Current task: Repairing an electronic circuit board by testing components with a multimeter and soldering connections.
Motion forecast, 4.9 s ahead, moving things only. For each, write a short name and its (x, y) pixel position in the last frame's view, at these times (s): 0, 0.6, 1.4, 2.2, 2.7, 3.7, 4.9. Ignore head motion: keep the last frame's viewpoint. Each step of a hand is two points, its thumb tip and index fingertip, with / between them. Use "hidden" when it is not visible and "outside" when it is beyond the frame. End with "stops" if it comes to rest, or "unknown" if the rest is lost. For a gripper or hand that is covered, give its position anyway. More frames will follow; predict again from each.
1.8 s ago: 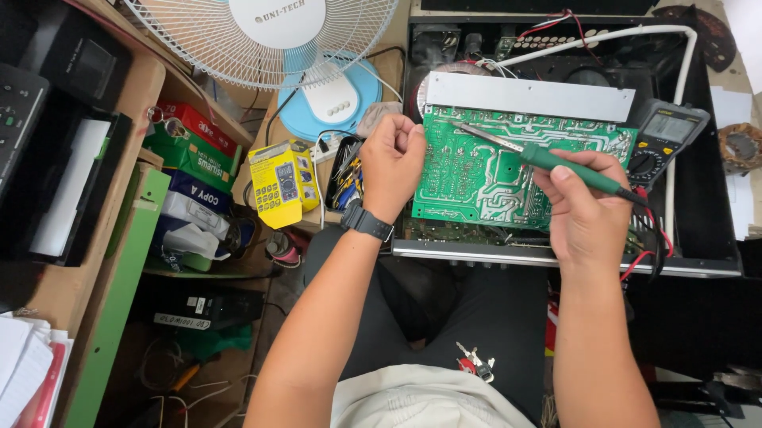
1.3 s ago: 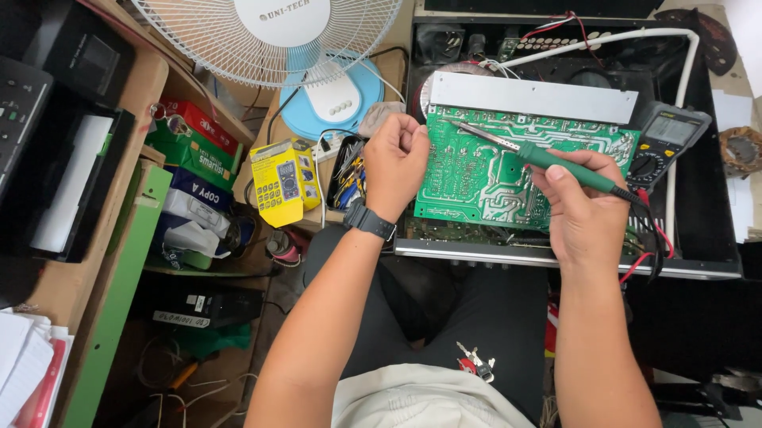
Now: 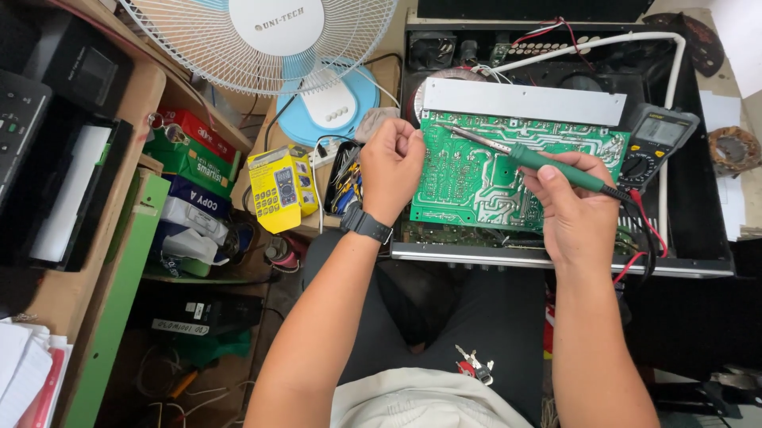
right hand: (544, 165)/(559, 157) (544, 165)/(560, 158) (560, 166)/(571, 161) (549, 172)/(561, 164) stops

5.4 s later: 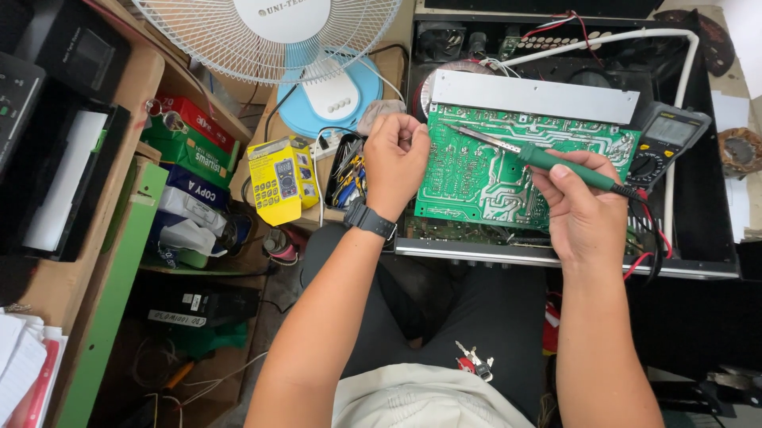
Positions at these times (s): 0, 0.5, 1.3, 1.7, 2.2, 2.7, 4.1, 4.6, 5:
left hand: (421, 130)/(421, 139) (418, 128)/(417, 137) (414, 128)/(414, 138) (410, 128)/(410, 140) (417, 133)/(415, 145) stops

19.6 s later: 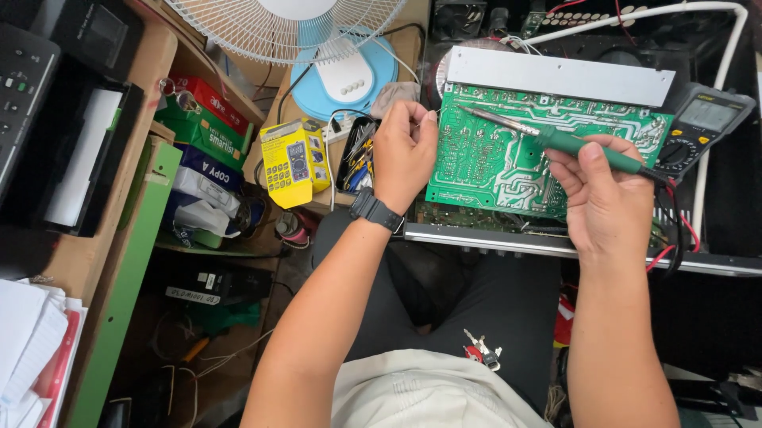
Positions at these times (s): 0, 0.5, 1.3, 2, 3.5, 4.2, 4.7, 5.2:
right hand: (587, 144)/(591, 142) (586, 143)/(589, 142) (602, 143)/(602, 143) (603, 144)/(604, 144) (597, 144)/(599, 145) stops

